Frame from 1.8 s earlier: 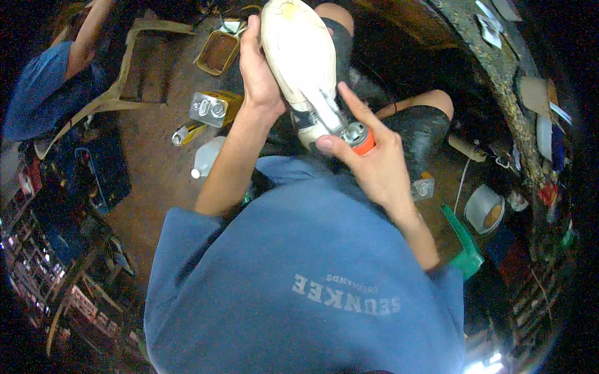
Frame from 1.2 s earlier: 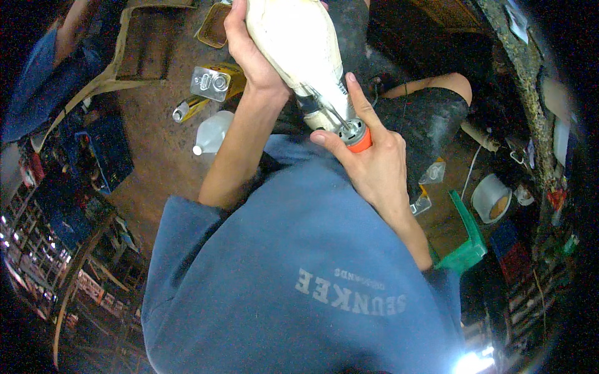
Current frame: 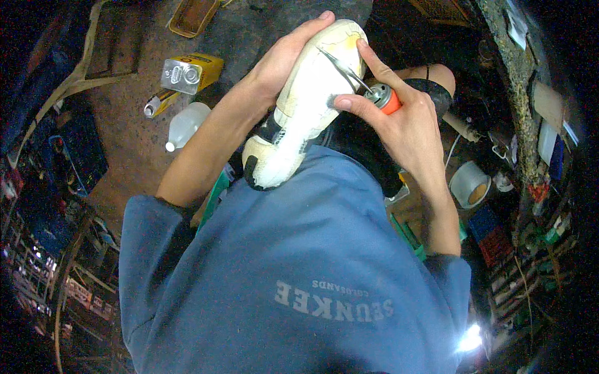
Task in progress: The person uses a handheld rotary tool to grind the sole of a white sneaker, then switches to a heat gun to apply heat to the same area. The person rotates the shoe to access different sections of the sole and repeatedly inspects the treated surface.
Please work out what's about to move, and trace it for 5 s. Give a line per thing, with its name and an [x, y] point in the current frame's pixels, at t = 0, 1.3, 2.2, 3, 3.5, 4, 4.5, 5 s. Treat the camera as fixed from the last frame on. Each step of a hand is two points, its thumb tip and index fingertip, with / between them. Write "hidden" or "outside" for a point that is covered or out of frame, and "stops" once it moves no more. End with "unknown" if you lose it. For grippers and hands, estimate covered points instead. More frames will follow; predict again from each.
orange rotary tool: [384, 98] [377, 98] [378, 105] [376, 113] [369, 125] [367, 127] [363, 135] [361, 142]
right hand: [338, 104]/[362, 51] [333, 108]/[362, 56] [341, 122]/[362, 58] [337, 129]/[362, 60] [331, 143]/[357, 68] [323, 143]/[355, 63] [325, 154]/[351, 70] [323, 159]/[350, 74]

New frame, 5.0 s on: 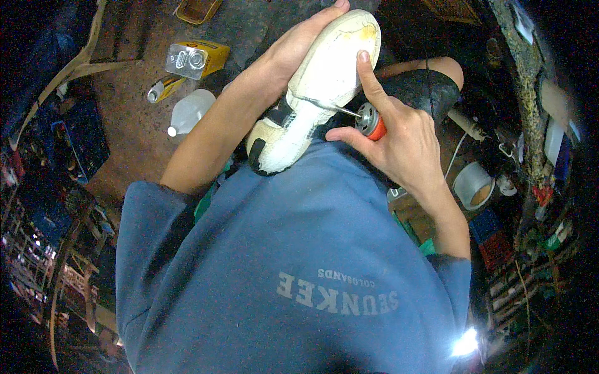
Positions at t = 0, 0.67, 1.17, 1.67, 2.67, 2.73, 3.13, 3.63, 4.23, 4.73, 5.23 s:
white sneaker: [314, 92] [313, 92] [313, 91] [313, 90] [314, 91] [313, 91] [314, 90] [313, 85] [302, 87] [321, 73] [306, 76]
orange rotary tool: [371, 122] [373, 122] [373, 120] [375, 115] [386, 94] [388, 92] [385, 96] [389, 84] [383, 87] [397, 77] [382, 69]
left hand: [342, 4]/[370, 38] [344, 3]/[371, 38] [342, 2]/[370, 36] [340, 2]/[369, 35] [336, 4]/[365, 34] [336, 5]/[366, 33] [333, 7]/[364, 34] [330, 4]/[360, 33] [321, 1]/[356, 34] outside/[364, 21] outside/[352, 18]
right hand: [331, 140]/[360, 54] [330, 137]/[359, 55] [331, 131]/[361, 53] [332, 123]/[364, 52] [345, 97]/[375, 43] [348, 94]/[377, 44] [343, 94]/[375, 44] [348, 81]/[377, 40] [339, 80]/[374, 44] [372, 54]/[377, 47] [349, 56]/[370, 42]

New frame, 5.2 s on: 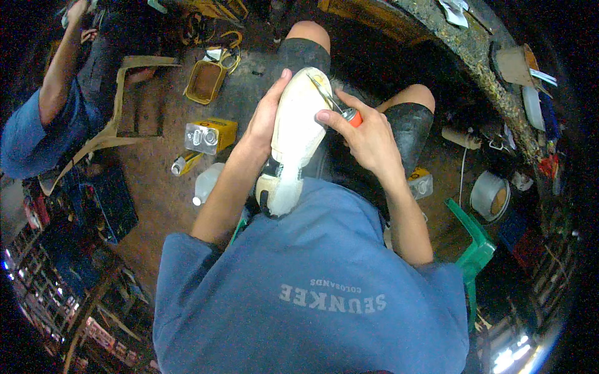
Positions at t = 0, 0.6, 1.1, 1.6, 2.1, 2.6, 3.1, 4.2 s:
white sneaker: [294, 138] [280, 118] [281, 120] [284, 96] outside outside stops
orange rotary tool: [352, 118] [356, 50] [356, 55] [396, 88] [387, 123] [403, 117] [360, 124] [353, 137]
left hand: [284, 69]/[321, 83] [244, 56]/[297, 62] [236, 57]/[293, 57] [262, 10]/[310, 24] unknown
right hand: [320, 116]/[341, 98] [338, 6]/[343, 32] [327, 66]/[350, 18] [370, 110]/[402, 50] [362, 141]/[405, 87] [376, 138]/[433, 72] [339, 143]/[396, 76] [338, 154]/[382, 90]

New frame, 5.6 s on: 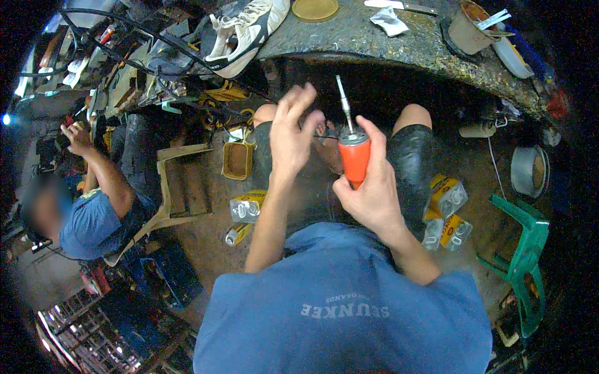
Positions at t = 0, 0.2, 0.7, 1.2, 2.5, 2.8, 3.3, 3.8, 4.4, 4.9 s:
white sneaker: [244, 36] [244, 36] [244, 36] [244, 36] [261, 170] [256, 176] [255, 182] [257, 185] [262, 189] [267, 188]
orange rotary tool: [355, 155] [366, 155] [377, 150] [377, 142] [330, 198] [325, 192] [304, 196] [304, 190] [294, 186] [297, 185]
left hand: [309, 107]/[305, 101] [310, 96]/[310, 80] [318, 60]/[308, 32] [282, 168]/[271, 151] [188, 174]/[234, 129] [186, 172]/[221, 135] [186, 189]/[223, 147] [191, 192]/[227, 151] [197, 197]/[234, 156] [205, 193]/[241, 156]
right hand: [348, 174]/[363, 119] [357, 173]/[378, 119] [365, 167]/[391, 115] [354, 164]/[395, 107] [303, 215]/[311, 174] [299, 210]/[305, 167] [270, 208]/[286, 161] [269, 202]/[287, 161] [263, 202]/[273, 165] [270, 200]/[279, 160]

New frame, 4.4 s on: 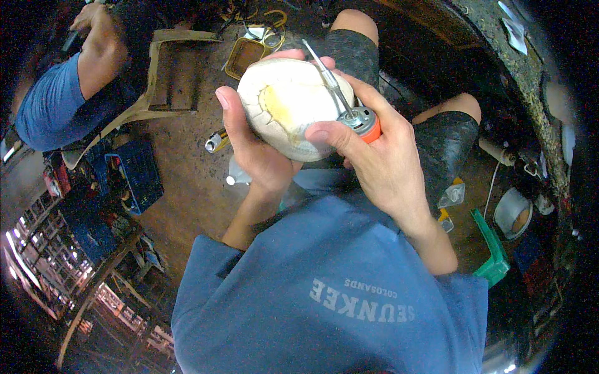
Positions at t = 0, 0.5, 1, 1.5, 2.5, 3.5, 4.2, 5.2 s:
white sneaker: [294, 107] [301, 105] [285, 115] [305, 117] [303, 116] [305, 110] [321, 105] [330, 91]
orange rotary tool: [360, 125] [357, 123] [348, 141] [359, 137] [357, 134] [366, 128] [363, 129] [372, 118]
left hand: [199, 94]/[291, 47] [212, 90]/[296, 52] [199, 80]/[275, 56] [222, 81]/[294, 64] [233, 69]/[308, 64] [243, 55]/[318, 57] [253, 45]/[343, 59] [224, 34]/[377, 36]
right hand: [310, 132]/[333, 83] [313, 129]/[339, 80] [305, 151]/[341, 83] [317, 145]/[353, 81] [316, 143]/[346, 81] [313, 141]/[345, 77] [301, 143]/[360, 67] [317, 130]/[363, 51]

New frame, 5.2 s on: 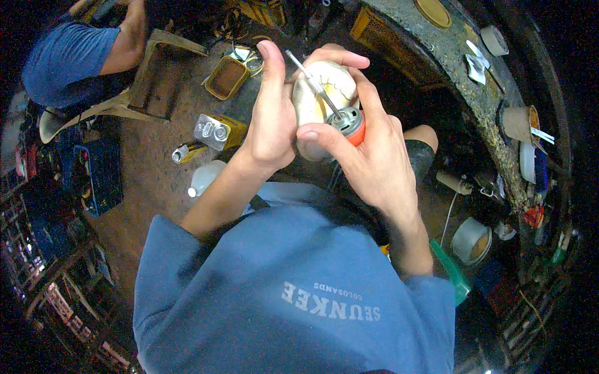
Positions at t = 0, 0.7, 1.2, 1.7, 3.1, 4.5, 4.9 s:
white sneaker: [322, 99] [325, 101] [279, 97] [274, 107] [284, 107] [294, 104] [294, 105]
orange rotary tool: [347, 127] [342, 131] [337, 155] [330, 149] [332, 146] [334, 137] [331, 140]
left hand: [251, 40]/[361, 65] [274, 42]/[350, 68] [222, 39]/[281, 38] [216, 59]/[284, 54] [238, 58]/[302, 60] [251, 51]/[314, 61] [251, 52]/[312, 61]
right hand: [304, 131]/[347, 77] [308, 135]/[352, 76] [299, 155]/[329, 110] [290, 143]/[323, 104] [291, 143]/[329, 105] [295, 140]/[328, 124] [290, 147]/[332, 128]

